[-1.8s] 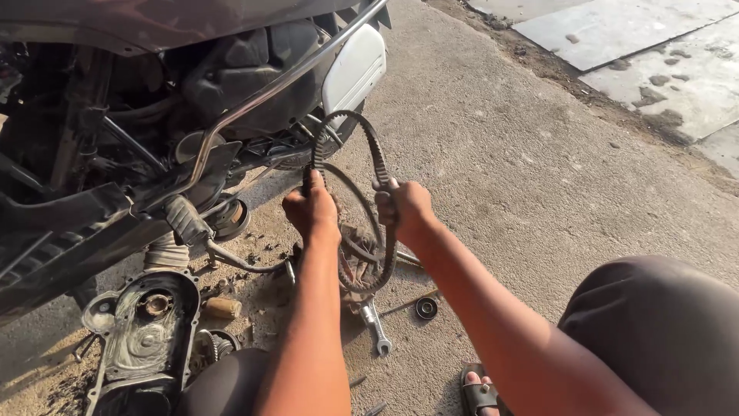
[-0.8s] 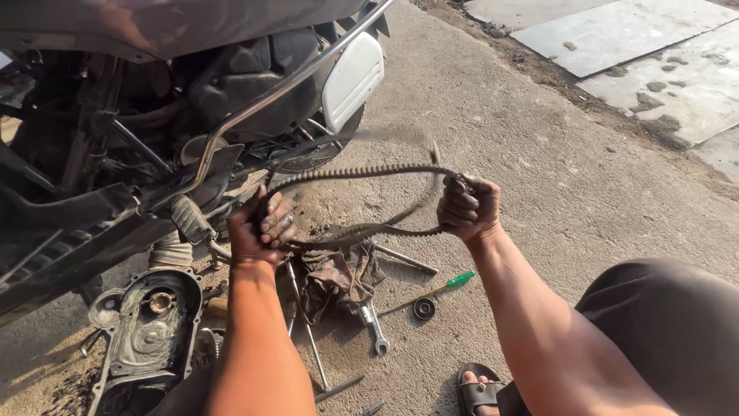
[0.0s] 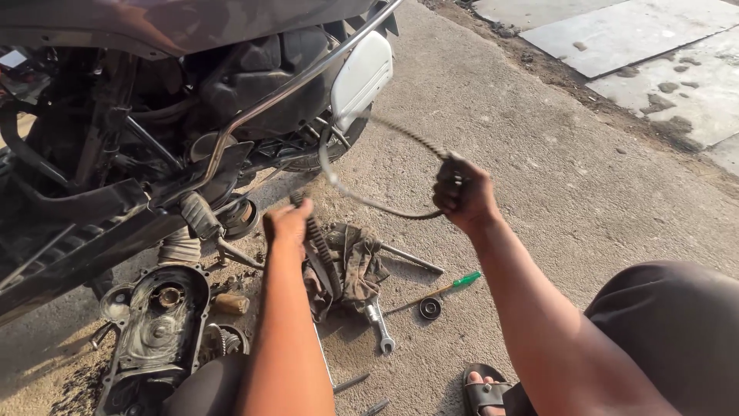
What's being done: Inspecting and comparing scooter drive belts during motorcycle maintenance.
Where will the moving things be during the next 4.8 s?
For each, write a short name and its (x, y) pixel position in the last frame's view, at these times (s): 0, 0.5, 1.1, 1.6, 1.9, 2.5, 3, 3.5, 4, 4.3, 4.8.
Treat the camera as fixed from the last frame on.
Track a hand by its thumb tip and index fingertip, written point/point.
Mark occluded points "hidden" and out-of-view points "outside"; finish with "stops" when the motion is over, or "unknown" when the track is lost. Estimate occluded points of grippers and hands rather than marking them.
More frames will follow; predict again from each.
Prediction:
dark toothed drive belt: (321, 248) (364, 215) (376, 241) (376, 239) (377, 240) (377, 251) (378, 251) (377, 253) stops
dusty toothed drive belt: (387, 168) (384, 227) (390, 226) (389, 219) (388, 226) (390, 241) (389, 242) (389, 243) stops
left hand: (306, 201)/(304, 210) (373, 204)/(370, 203) (373, 216)/(372, 206) (376, 220)/(371, 210) (376, 222)/(371, 213) (371, 232)/(370, 221) (371, 232)/(370, 220) (370, 234)/(372, 221) (370, 232)/(367, 221) (372, 232)/(372, 223) (373, 233)/(373, 223)
right hand: (453, 154)/(452, 173) (388, 207)/(377, 212) (394, 211)/(382, 207) (394, 219)/(382, 202) (396, 222)/(384, 205) (394, 227)/(383, 216) (392, 237)/(380, 217) (392, 239)/(379, 220) stops

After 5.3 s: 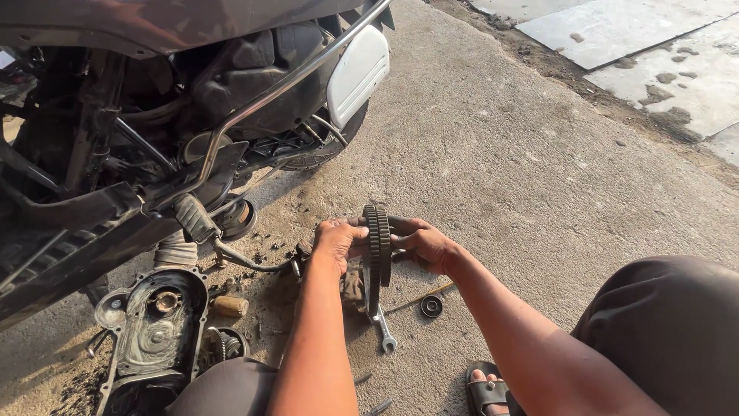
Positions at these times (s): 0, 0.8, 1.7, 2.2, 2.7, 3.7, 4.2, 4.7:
dark toothed drive belt: (373, 254) (373, 254) (354, 206) (351, 211) (354, 211) (361, 216) stops
dusty toothed drive belt: (385, 245) (384, 245) (367, 203) (364, 206) (368, 206) (375, 209) (379, 212) (374, 205)
left hand: (365, 231)/(366, 221) (365, 232)/(367, 221) (346, 188)/(333, 177) (344, 191)/(341, 180) (347, 189)/(345, 177) (352, 191)/(348, 186) stops
right hand: (388, 239)/(374, 222) (389, 239)/(375, 221) (371, 189)/(359, 179) (369, 193)/(357, 184) (371, 189)/(357, 183) (370, 180)/(360, 181) (373, 177)/(363, 185) (375, 190)/(367, 189)

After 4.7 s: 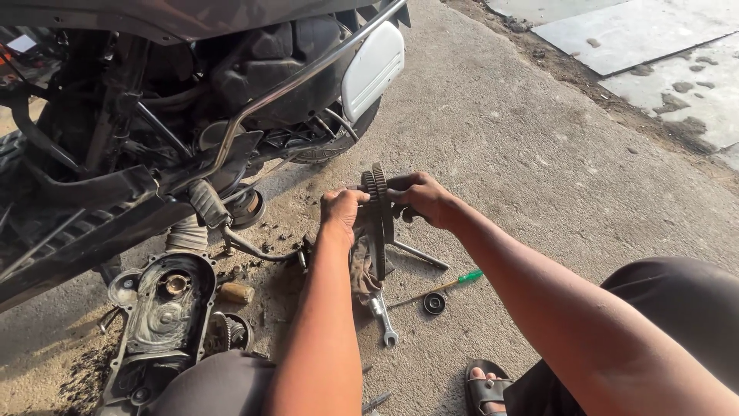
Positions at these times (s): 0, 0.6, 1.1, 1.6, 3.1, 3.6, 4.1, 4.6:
dark toothed drive belt: (372, 222) (371, 221) (364, 219) (371, 231) (374, 241) (328, 189) (324, 240) (323, 244)
dusty toothed drive belt: (385, 208) (383, 208) (379, 210) (384, 216) (387, 227) (380, 183) (375, 181) (369, 147)
left hand: (365, 197)/(363, 191) (366, 203)/(364, 192) (368, 215)/(367, 203) (369, 224)/(369, 214) (369, 222)/(356, 210) (335, 190)/(332, 189) (311, 185)/(315, 190) (295, 182)/(304, 183)
right hand: (386, 193)/(378, 191) (387, 198)/(378, 194) (389, 209)/(381, 202) (391, 218)/(382, 211) (388, 212)/(382, 214) (386, 201)/(378, 195) (360, 144)/(358, 153) (441, 81)/(413, 90)

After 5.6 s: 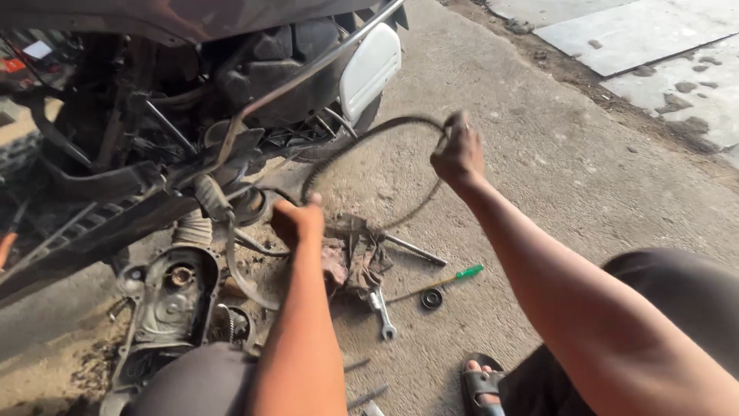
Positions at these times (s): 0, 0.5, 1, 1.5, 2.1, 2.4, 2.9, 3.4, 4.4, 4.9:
dark toothed drive belt: (263, 248) (297, 180) (106, 394) outside outside outside outside hidden hidden hidden
dusty toothed drive belt: (375, 176) (323, 169) hidden hidden outside outside outside hidden hidden hidden
left hand: (318, 195)/(292, 205) (283, 137)/(251, 140) unknown
right hand: (437, 147)/(440, 134) (397, 127)/(397, 131) (372, 167)/(369, 163) (361, 194)/(358, 190) (279, 183)/(283, 196) (82, 132)/(113, 162) outside unknown

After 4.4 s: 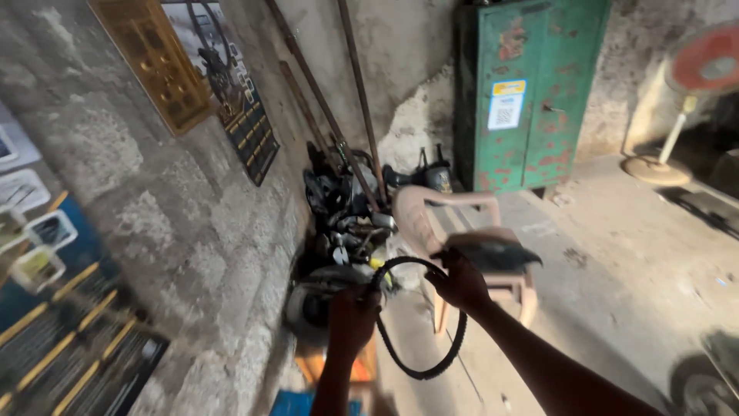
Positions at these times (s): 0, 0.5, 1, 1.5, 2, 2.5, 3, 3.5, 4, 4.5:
dark toothed drive belt: (418, 318) (354, 251) (313, 186) (262, 201) (271, 236) (289, 242) (294, 346) outside outside outside
grey toothed drive belt: (210, 35) (210, 35) (210, 35) (210, 35) (290, 157) (345, 106) (365, 225) outside outside outside
left hand: (379, 297)/(379, 300) (297, 247)/(300, 245) (269, 195)/(269, 191) (211, 201)/(210, 198) (222, 236)/(223, 237) (238, 241)/(238, 241) (269, 358)/(267, 370) outside outside outside
right hand: (428, 273)/(434, 256) (396, 218)/(392, 207) (352, 149)/(346, 148) (287, 141)/(283, 130) (245, 171)/(251, 148) (321, 91)/(322, 92) (379, 206)/(371, 223) outside outside outside

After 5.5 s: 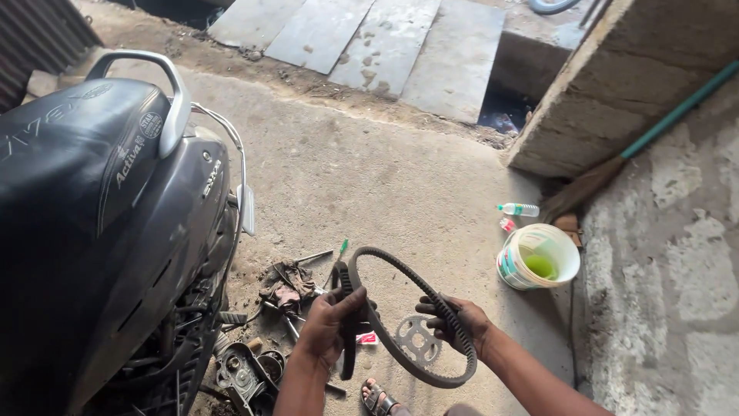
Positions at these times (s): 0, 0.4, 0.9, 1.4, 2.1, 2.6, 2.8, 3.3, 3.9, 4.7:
dark toothed drive belt: (345, 320) (362, 268) (356, 256) (255, 288) (275, 304) (290, 284) (317, 267) (296, 246) (309, 243) (312, 238)
grey toothed drive belt: (412, 318) (406, 259) (361, 223) (322, 224) (322, 245) (331, 210) (335, 219) (319, 238) (324, 244) (323, 237)
left hand: (360, 292)/(361, 292) (359, 250)/(371, 243) (370, 254)/(362, 252) (290, 263)/(281, 267) (289, 258)/(285, 272) (295, 242)/(296, 252) (284, 237)/(291, 241) (295, 234)/(294, 231) (300, 233)/(300, 227) (310, 235)/(307, 230)
right hand: (442, 295)/(422, 302) (432, 235)/(403, 243) (378, 241)/(372, 243) (335, 197)/(335, 200) (331, 213)/(333, 217) (344, 170)/(337, 173) (332, 185)/(323, 191) (312, 225)/(307, 224) (315, 234)/(308, 229) (324, 236)/(313, 231)

